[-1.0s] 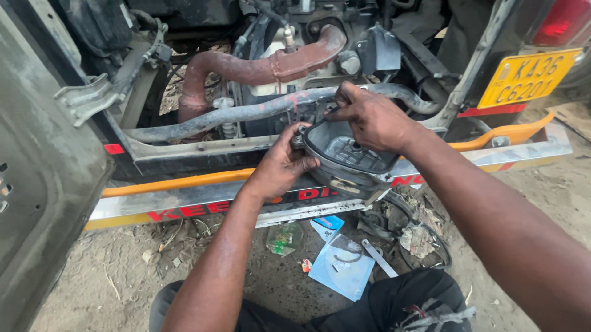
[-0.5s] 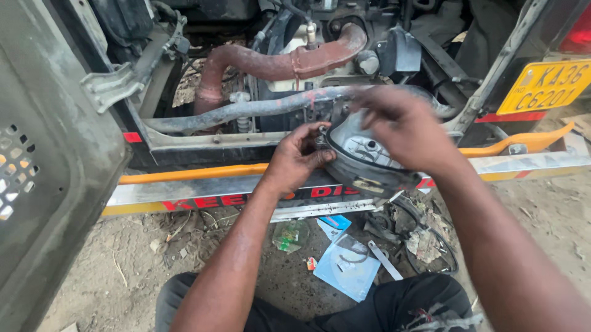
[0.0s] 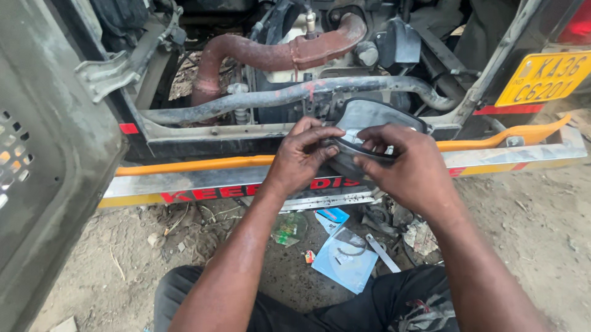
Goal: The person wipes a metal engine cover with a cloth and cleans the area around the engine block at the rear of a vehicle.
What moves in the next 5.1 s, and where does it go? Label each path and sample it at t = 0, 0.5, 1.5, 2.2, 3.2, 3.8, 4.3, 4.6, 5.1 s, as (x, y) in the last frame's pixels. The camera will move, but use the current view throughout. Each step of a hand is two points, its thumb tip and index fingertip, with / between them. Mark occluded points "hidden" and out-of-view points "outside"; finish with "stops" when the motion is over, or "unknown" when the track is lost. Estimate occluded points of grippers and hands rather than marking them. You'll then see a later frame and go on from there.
grey metal engine cover: (374, 138) (374, 139) (370, 134) (362, 138) (364, 142) stops
black and grey patterned cloth: (427, 315) (427, 315) (427, 315) (427, 315) (381, 281) (339, 272) (342, 295) (345, 276) (374, 244)
left hand: (340, 153)/(343, 133) (340, 154)/(340, 134) (338, 149)/(339, 130) (323, 150)/(327, 129) (380, 304)/(370, 262) (312, 226)/(319, 226) (331, 252)/(337, 247) (320, 228)/(351, 236) (328, 243)/(357, 222)
right hand: (358, 164)/(362, 138) (349, 164)/(351, 139) (356, 163)/(361, 148) (391, 204)/(410, 187) (374, 232)/(365, 234) (359, 295)/(348, 234) (338, 269)/(331, 230) (337, 282)/(338, 249) (359, 243)/(360, 228)

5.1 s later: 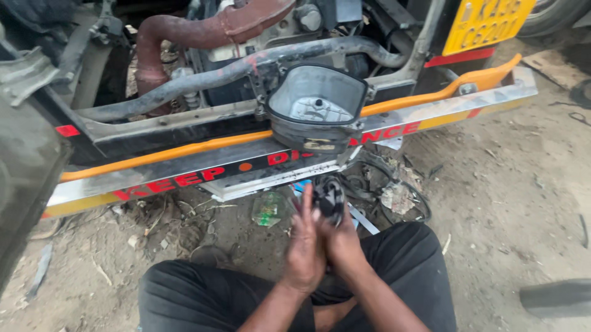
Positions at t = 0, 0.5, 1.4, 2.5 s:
grey metal engine cover: (317, 108) (317, 108) (331, 108) (327, 110)
black and grey patterned cloth: (328, 205) (297, 234) (376, 115) (377, 116)
left hand: (290, 214)/(319, 189) (273, 212)/(320, 213) (340, 151)/(363, 60) (331, 142)/(351, 59)
right hand: (325, 209)/(326, 195) (300, 252)/(306, 223) (381, 104)/(382, 83) (371, 95)/(374, 92)

